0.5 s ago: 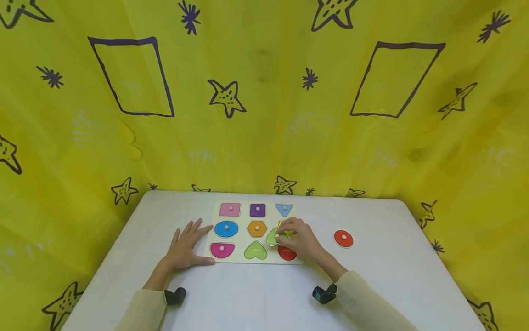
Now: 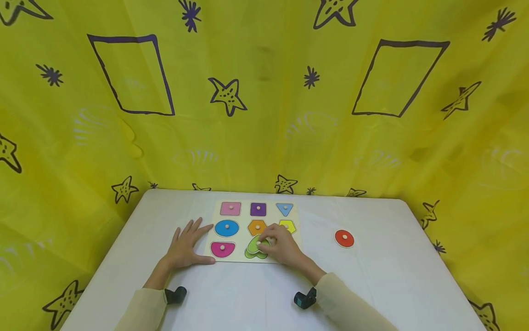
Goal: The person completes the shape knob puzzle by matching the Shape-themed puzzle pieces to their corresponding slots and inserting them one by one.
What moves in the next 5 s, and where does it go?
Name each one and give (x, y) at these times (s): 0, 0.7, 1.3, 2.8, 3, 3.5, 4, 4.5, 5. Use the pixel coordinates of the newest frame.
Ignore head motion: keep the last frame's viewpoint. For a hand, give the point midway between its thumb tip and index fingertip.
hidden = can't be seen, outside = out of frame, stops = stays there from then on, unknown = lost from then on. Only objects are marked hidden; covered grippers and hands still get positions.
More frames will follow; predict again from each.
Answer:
right hand: (262, 246) (259, 250) (259, 251) (272, 237) (282, 235) (307, 229) (328, 227) (340, 232) (344, 237)

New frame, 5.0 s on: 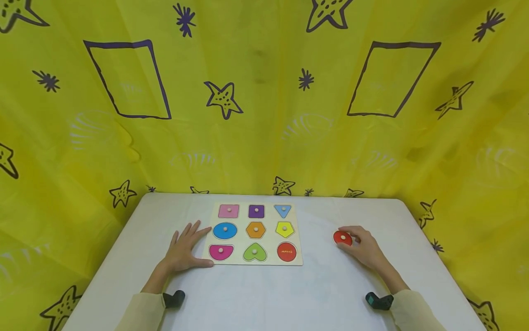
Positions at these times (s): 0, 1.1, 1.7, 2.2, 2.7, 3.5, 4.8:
red circle puzzle piece: (343, 239) (343, 239) (342, 239) (342, 235) (333, 231) (313, 230) (288, 249)
right hand: (342, 237) (346, 238) (346, 239) (346, 236) (337, 231) (316, 231) (292, 251)

